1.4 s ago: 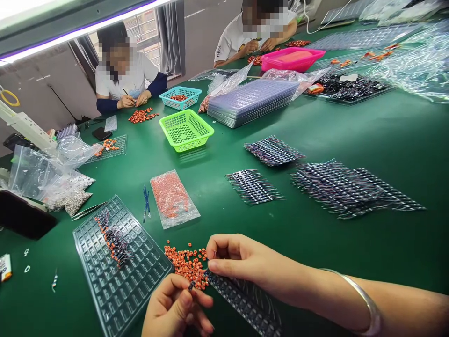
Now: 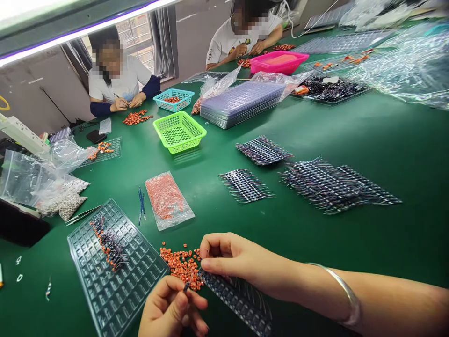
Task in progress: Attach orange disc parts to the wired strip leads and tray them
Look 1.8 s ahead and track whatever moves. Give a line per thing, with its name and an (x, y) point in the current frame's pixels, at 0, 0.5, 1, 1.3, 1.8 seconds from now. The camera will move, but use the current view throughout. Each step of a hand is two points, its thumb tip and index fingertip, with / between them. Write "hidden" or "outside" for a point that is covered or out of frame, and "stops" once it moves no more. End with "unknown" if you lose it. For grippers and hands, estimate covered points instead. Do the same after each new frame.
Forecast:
dark circuit strip with wire leads: (237, 301) (237, 299) (236, 295) (240, 314) (240, 314)
small wired component: (186, 287) (143, 274) (107, 263) (102, 272) (105, 273)
right hand: (195, 266)/(206, 266) (197, 267)/(207, 266) (196, 264)/(204, 258) (198, 275)/(210, 276) (203, 276)/(211, 278)

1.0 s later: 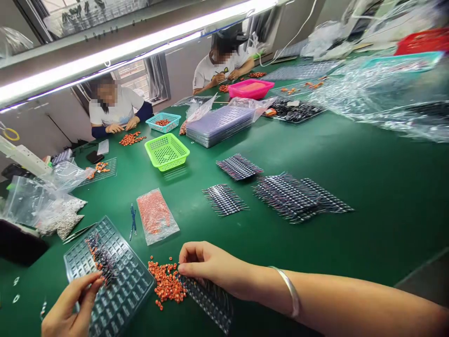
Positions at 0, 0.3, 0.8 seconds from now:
dark circuit strip with wire leads: (208, 300) (209, 316) (209, 315)
small wired component: (103, 276) (98, 286) (102, 288)
left hand: (103, 283)/(100, 276) (93, 289)/(97, 285) (101, 287)/(102, 286)
right hand: (175, 273)/(186, 269) (175, 282)/(190, 285) (178, 282)/(190, 287)

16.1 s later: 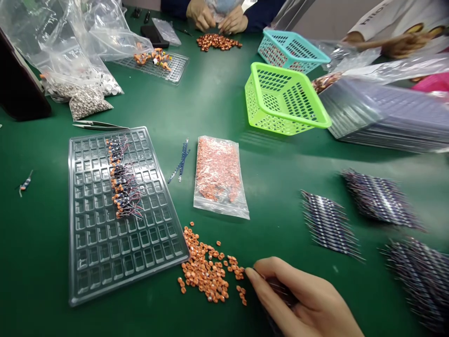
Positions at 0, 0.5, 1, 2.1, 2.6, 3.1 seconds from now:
dark circuit strip with wire leads: (275, 304) (269, 303) (282, 334) outside outside outside
right hand: (249, 272)/(261, 299) (248, 267)/(260, 295) (267, 291)/(276, 314) outside/(259, 327) outside/(268, 335) outside/(272, 323)

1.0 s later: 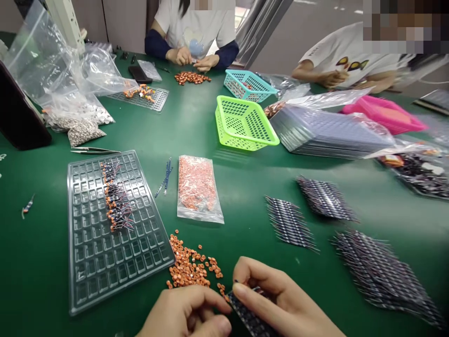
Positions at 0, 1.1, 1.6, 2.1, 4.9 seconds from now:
dark circuit strip with wire leads: (252, 318) outside outside outside hidden
small wired component: hidden hidden (223, 309) (221, 307) (114, 225)
left hand: (240, 326)/(228, 319) (238, 323)/(211, 321) (236, 318)/(211, 316) (231, 317)/(207, 311) (121, 221)/(120, 223)
right hand: (234, 280)/(249, 304) (242, 319)/(234, 315) (247, 332)/(241, 321) (249, 319)/(244, 310) unknown

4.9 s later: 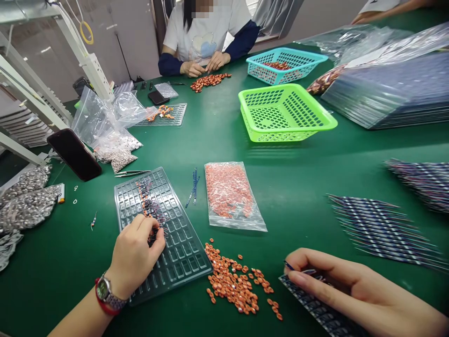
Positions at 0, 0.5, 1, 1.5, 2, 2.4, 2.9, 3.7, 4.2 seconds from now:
dark circuit strip with wire leads: hidden (328, 316) (322, 316) (304, 295) (364, 324) outside (374, 324) (363, 315) (375, 328)
pile of small orange discs: (234, 281) (234, 281) (234, 281) (234, 281) (233, 267) (240, 269) (241, 265) stops
left hand: (160, 229)/(160, 231) (150, 234)/(149, 232) (158, 239)/(154, 234) (158, 240)/(157, 233) outside/(257, 292) outside/(303, 294) outside/(298, 297) outside/(298, 297) outside/(299, 295)

